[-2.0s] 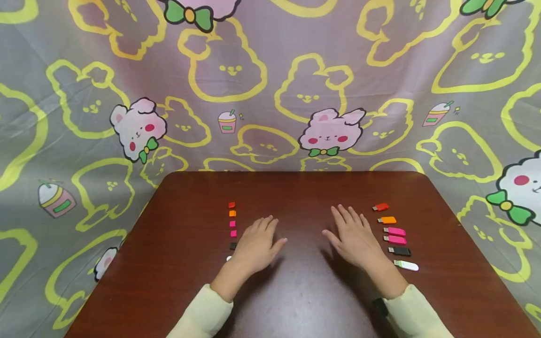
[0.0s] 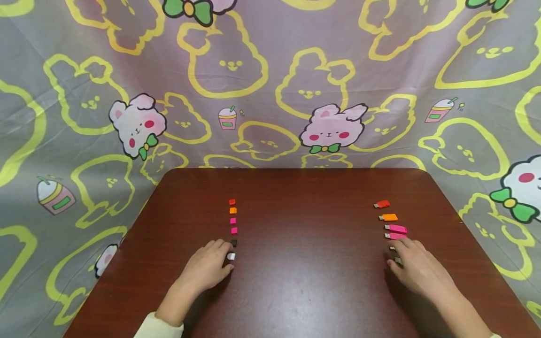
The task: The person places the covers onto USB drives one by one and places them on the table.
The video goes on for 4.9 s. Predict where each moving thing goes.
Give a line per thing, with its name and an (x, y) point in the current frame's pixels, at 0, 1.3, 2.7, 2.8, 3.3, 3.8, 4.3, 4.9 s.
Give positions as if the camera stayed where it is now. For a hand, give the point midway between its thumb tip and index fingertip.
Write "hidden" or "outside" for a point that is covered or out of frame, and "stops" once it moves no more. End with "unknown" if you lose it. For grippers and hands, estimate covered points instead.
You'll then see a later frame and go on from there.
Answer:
white USB drive: hidden (407, 262) (407, 264) (406, 263) (398, 261) (387, 259) (376, 258) (364, 257)
white USB cap: (231, 256) (231, 256) (232, 257) (234, 256) (240, 256) (250, 255) (260, 256) (270, 255)
left hand: (231, 260) (230, 260) (231, 259) (232, 259) (239, 260) (249, 259) (258, 259) (268, 259)
right hand: (389, 255) (410, 266) (409, 267) (409, 268) (402, 266) (392, 265) (381, 264) (368, 262)

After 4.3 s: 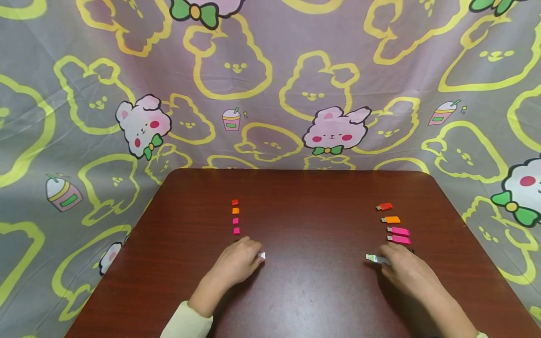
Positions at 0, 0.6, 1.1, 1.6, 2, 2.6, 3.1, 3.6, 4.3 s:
white USB drive: (378, 259) (366, 258) (352, 257) (340, 258) (332, 259) (324, 262) (319, 263) (317, 264) (315, 264)
white USB cap: (262, 255) (272, 255) (279, 254) (286, 255) (291, 257) (296, 260) (298, 262) stops
left hand: (261, 259) (270, 259) (277, 258) (285, 259) (290, 260) (295, 263) (297, 265) stops
right hand: (383, 265) (371, 264) (358, 263) (346, 263) (338, 264) (329, 266) (324, 267) stops

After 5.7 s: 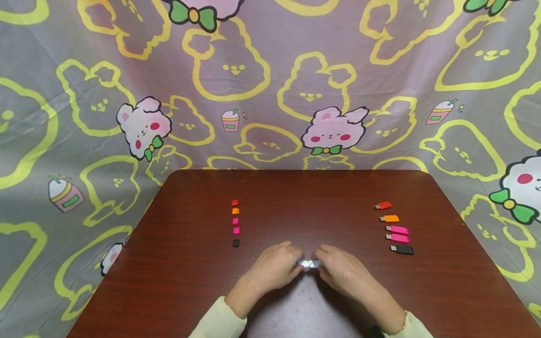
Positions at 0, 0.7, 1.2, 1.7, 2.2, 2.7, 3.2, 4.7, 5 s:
left hand: (300, 267) (301, 264) (301, 264) (299, 266) (298, 268) (298, 269) (299, 269) (278, 263) (272, 260)
right hand: (318, 267) (317, 265) (314, 265) (312, 267) (313, 269) (312, 269) (313, 271) (328, 265) (334, 261)

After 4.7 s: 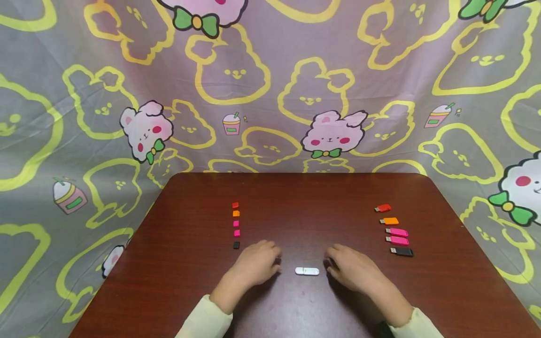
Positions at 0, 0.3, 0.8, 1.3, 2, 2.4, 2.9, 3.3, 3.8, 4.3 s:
left hand: (278, 265) (272, 262) (265, 259) (257, 256) (248, 252) (242, 250) (239, 250) stops
right hand: (329, 267) (334, 262) (344, 259) (355, 259) (370, 257) (381, 256) (391, 254) (395, 254) (398, 254) (401, 254)

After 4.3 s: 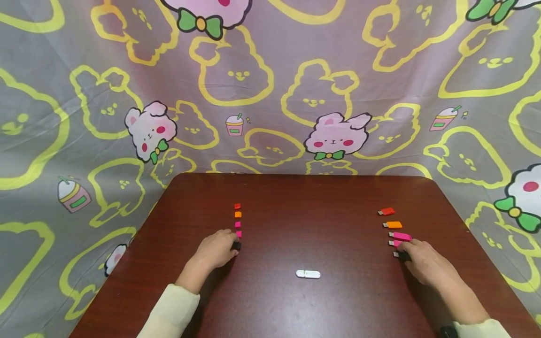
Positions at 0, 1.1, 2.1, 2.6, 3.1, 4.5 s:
black USB drive: (403, 255) (402, 257) (387, 257) (378, 256) (370, 256) (351, 255)
black USB cap: (238, 246) (237, 245) (244, 249) (251, 249) (258, 249) (275, 248)
left hand: (237, 249) (236, 249) (242, 253) (250, 252) (256, 253) (273, 252)
right hand: (404, 258) (404, 260) (391, 260) (382, 260) (374, 259) (354, 257)

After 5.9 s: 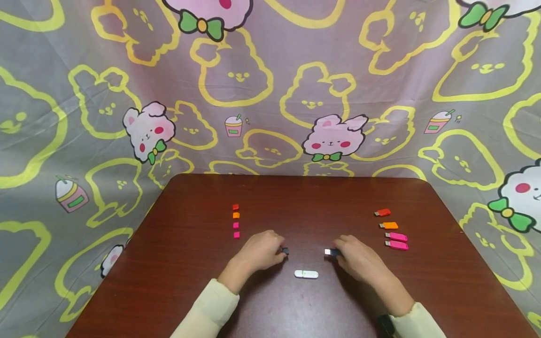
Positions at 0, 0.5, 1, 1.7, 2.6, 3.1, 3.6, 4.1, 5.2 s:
black USB drive: (335, 253) (329, 252) (325, 253) (319, 252) (313, 252) (311, 253) (311, 254) (310, 253) (307, 250)
black USB cap: (286, 251) (287, 251) (290, 251) (293, 251) (296, 252) (298, 252) (298, 253) (299, 252) (300, 248)
left hand: (281, 255) (283, 254) (285, 255) (288, 255) (291, 256) (293, 256) (294, 256) (296, 256) (298, 250)
right hand: (337, 255) (332, 254) (327, 255) (321, 255) (314, 254) (312, 255) (311, 256) (310, 254) (307, 252)

